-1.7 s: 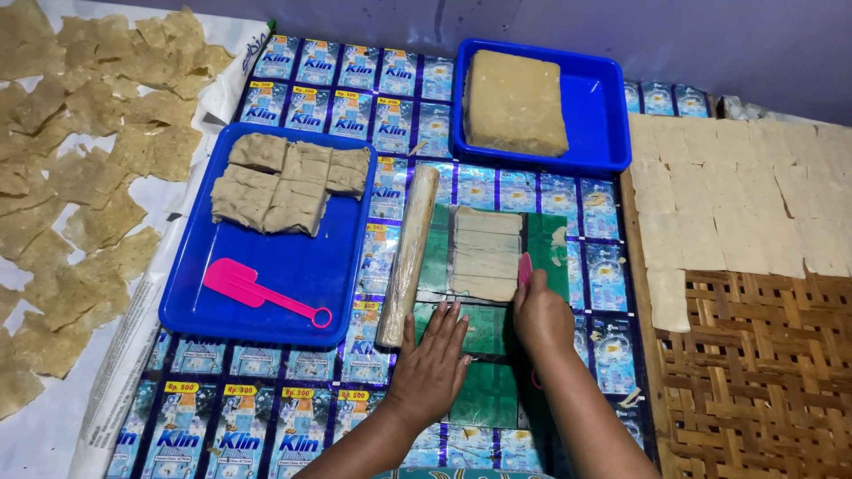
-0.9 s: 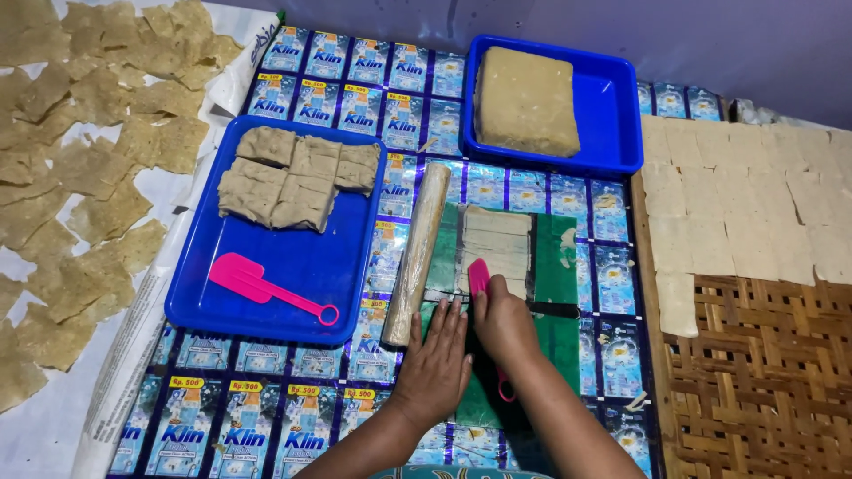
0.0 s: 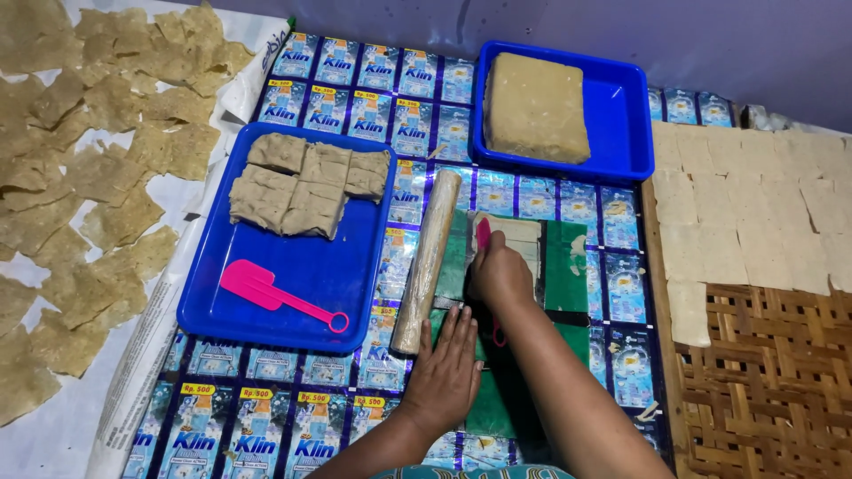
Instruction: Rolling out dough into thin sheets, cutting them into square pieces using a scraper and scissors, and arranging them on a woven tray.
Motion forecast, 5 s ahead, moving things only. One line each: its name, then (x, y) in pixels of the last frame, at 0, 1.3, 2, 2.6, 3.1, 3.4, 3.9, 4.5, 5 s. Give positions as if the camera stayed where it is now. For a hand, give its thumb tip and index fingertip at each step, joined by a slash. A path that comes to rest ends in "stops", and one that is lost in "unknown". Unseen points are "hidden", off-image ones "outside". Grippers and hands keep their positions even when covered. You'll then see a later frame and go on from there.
pink plastic spatula: (483, 247) (562, 338) (545, 290) (568, 297) (594, 308) stops
thin square dough sheet: (515, 253) (515, 253) (502, 251) (484, 237) (528, 271) (569, 318) (675, 387) (739, 298) (728, 319)
left hand: (482, 364)/(472, 323) (459, 347)/(457, 312) (509, 291)/(508, 272) (474, 230)/(471, 229) (517, 246)/(518, 244) (543, 291)/(542, 291) (655, 378)/(642, 361) (720, 289)/(701, 266) (729, 324)/(711, 309)
right hand: (483, 253)/(495, 252) (584, 355)/(573, 334) (577, 299)/(551, 294) (591, 320)/(580, 299) (584, 292)/(559, 284) (618, 331)/(611, 320) (720, 399)/(713, 385) (791, 319)/(790, 312) (775, 346)/(772, 339)

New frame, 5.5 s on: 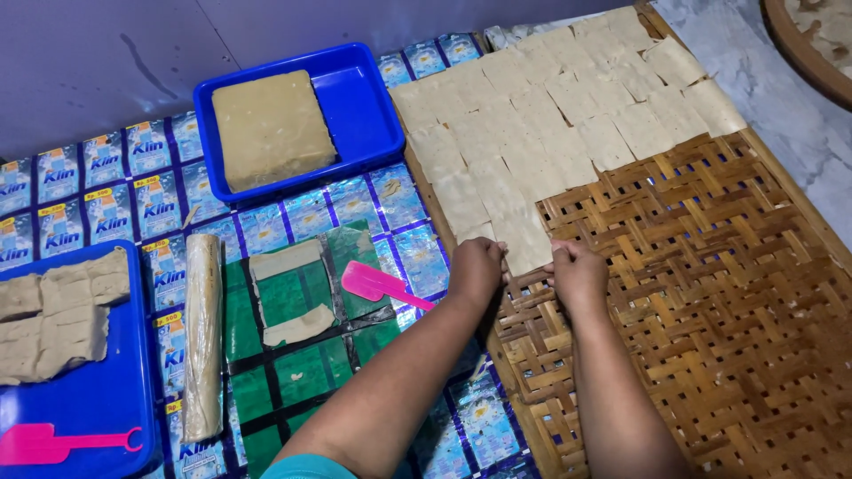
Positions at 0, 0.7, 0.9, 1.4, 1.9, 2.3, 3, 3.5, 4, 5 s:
pink plastic spatula: (387, 287) (394, 290) (395, 285) (388, 289) (315, 307) (334, 251) (220, 347) (145, 397) (142, 359) (133, 367)
narrow dough scrap strip: (298, 327) (298, 327) (298, 327) (298, 327) (281, 307) (306, 264) (285, 267) stops
left hand: (505, 247)/(506, 258) (303, 390)/(303, 386) (304, 390)/(290, 372) (294, 389)/(277, 361) (277, 398)/(249, 368) (276, 401)/(252, 368) (223, 437)/(233, 420) (10, 392)/outside (41, 360)/(40, 328) (39, 357)/(35, 326)
right hand: (563, 254)/(554, 246) (417, 312)/(431, 306) (407, 306)/(413, 296) (387, 302)/(365, 294) (316, 321)/(287, 309) (324, 271)/(342, 267) (178, 376)/(185, 374) (99, 422)/(104, 419) (97, 379)/(101, 373) (90, 393)/(90, 372)

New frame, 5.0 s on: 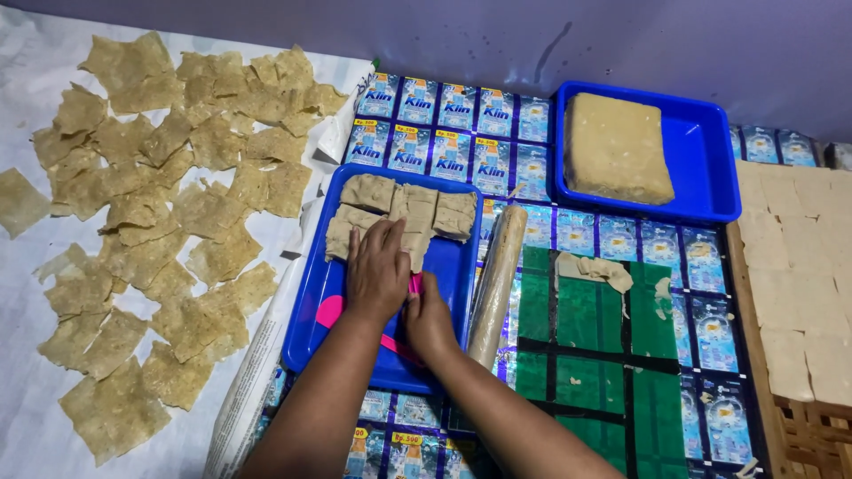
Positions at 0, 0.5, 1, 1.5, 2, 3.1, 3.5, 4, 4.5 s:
pink plastic spatula: (415, 286) (409, 278) (439, 302) (455, 256) (449, 250) (698, 342) (711, 367) (727, 348) (767, 384)
plastic-wrapped rolling pin: (495, 290) (495, 290) (495, 290) (495, 290) (495, 290) (495, 290) (495, 290) (502, 270) (622, 298)
beige piece of dough: (454, 216) (454, 216) (454, 216) (459, 202) (438, 196) (585, 245) (577, 243) (571, 257) (571, 257)
left hand: (403, 250)/(404, 222) (388, 244)/(399, 220) (425, 261)/(409, 228) (449, 223)/(457, 189) (447, 228)/(441, 172) (625, 261)/(585, 220) (627, 239)/(570, 229) (515, 305)/(493, 279) (612, 316)/(604, 282)
right hand: (413, 297)/(414, 279) (413, 307)/(413, 272) (438, 301)/(435, 299) (452, 263)/(450, 256) (449, 260)/(445, 246) (688, 364)/(701, 342) (710, 399)/(722, 371) (703, 352)/(709, 365) (670, 267)/(681, 287)

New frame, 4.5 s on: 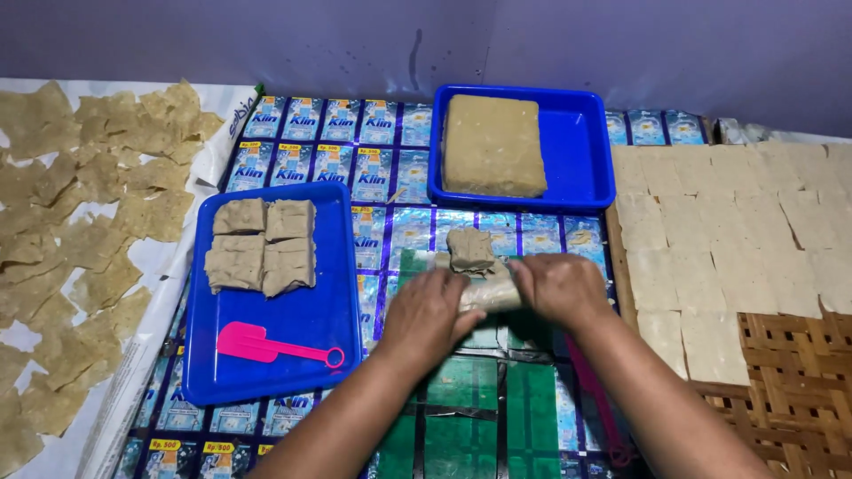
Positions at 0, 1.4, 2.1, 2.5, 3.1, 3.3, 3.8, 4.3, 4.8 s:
plastic-wrapped rolling pin: (490, 294) (472, 256) (466, 272) (466, 274) (465, 296) (465, 308) (464, 327) (466, 285) (467, 268)
left hand: (472, 313)/(461, 281) (431, 224)/(421, 239) (429, 227)/(420, 250) (420, 237)/(419, 231) (423, 278)/(416, 254) (423, 301)/(414, 272) (428, 333)/(411, 303) (429, 262)/(411, 242) (427, 220)/(415, 196)
right hand: (514, 261)/(536, 279) (509, 227)/(520, 240) (510, 247)/(519, 264) (509, 255)/(509, 230) (498, 288)/(513, 256) (495, 309)/(512, 273) (495, 346)/(517, 302) (497, 262)/(507, 230) (496, 227)/(510, 191)

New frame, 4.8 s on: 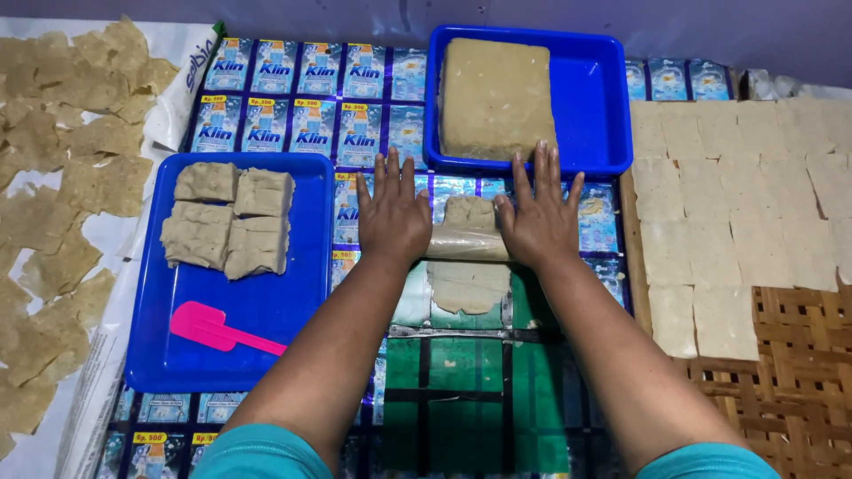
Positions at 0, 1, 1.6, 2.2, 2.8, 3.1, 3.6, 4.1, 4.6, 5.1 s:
plastic-wrapped rolling pin: (467, 243) (535, 231) (544, 243) (473, 293) (466, 261) (465, 283) (464, 299) (461, 264) (462, 236) (461, 255)
left hand: (423, 190)/(408, 161) (495, 376)/(483, 318) (467, 286)/(460, 235) (433, 273)/(430, 240) (419, 235)/(415, 191) (421, 265)/(411, 224) (424, 298)/(413, 255) (423, 237)/(414, 201) (420, 157)/(406, 127) (414, 226)/(410, 183)
right hand: (500, 197)/(517, 156) (555, 296)/(586, 255) (572, 303)/(599, 262) (496, 298)/(508, 255) (498, 236)/(515, 200) (496, 267)/(516, 231) (491, 302)/(521, 256) (487, 237)/(506, 200) (499, 159)/(517, 119) (492, 222)/(509, 185)

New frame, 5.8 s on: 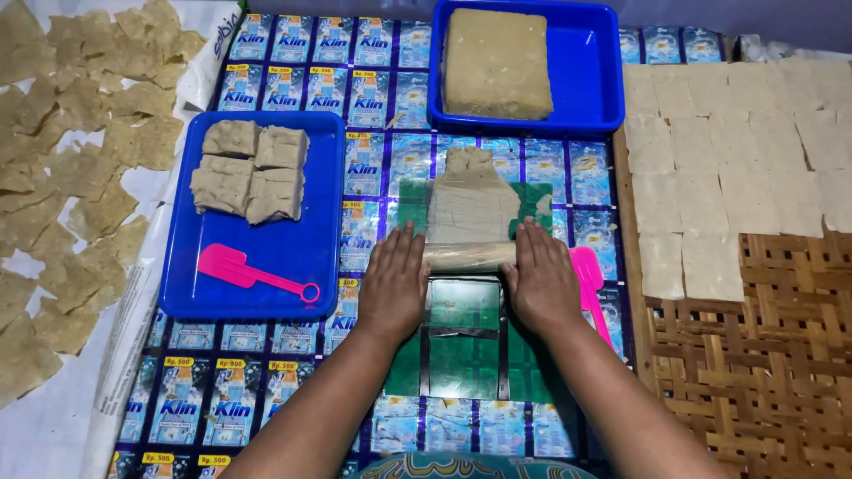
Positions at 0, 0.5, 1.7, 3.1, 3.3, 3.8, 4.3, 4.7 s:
pink plastic spatula: (590, 291) (590, 291) (590, 291) (590, 291) (590, 291) (585, 261) (593, 257) (531, 295)
plastic-wrapped rolling pin: (470, 257) (475, 256) (469, 198) (469, 248) (467, 257) (447, 246) (392, 212) (393, 215)
left hand: (426, 267)/(421, 234) (439, 261)/(424, 225) (429, 166)/(421, 132) (415, 230)/(411, 198) (415, 241)/(410, 209) (417, 298)/(395, 268) (408, 274)/(386, 240) (406, 277)/(388, 246)
right hand: (501, 263)/(519, 224) (497, 260)/(526, 217) (497, 156)/(505, 130) (513, 219)/(520, 190) (513, 233)/(524, 200) (585, 260)/(596, 266) (582, 269)/(599, 266) (528, 283)/(537, 281)

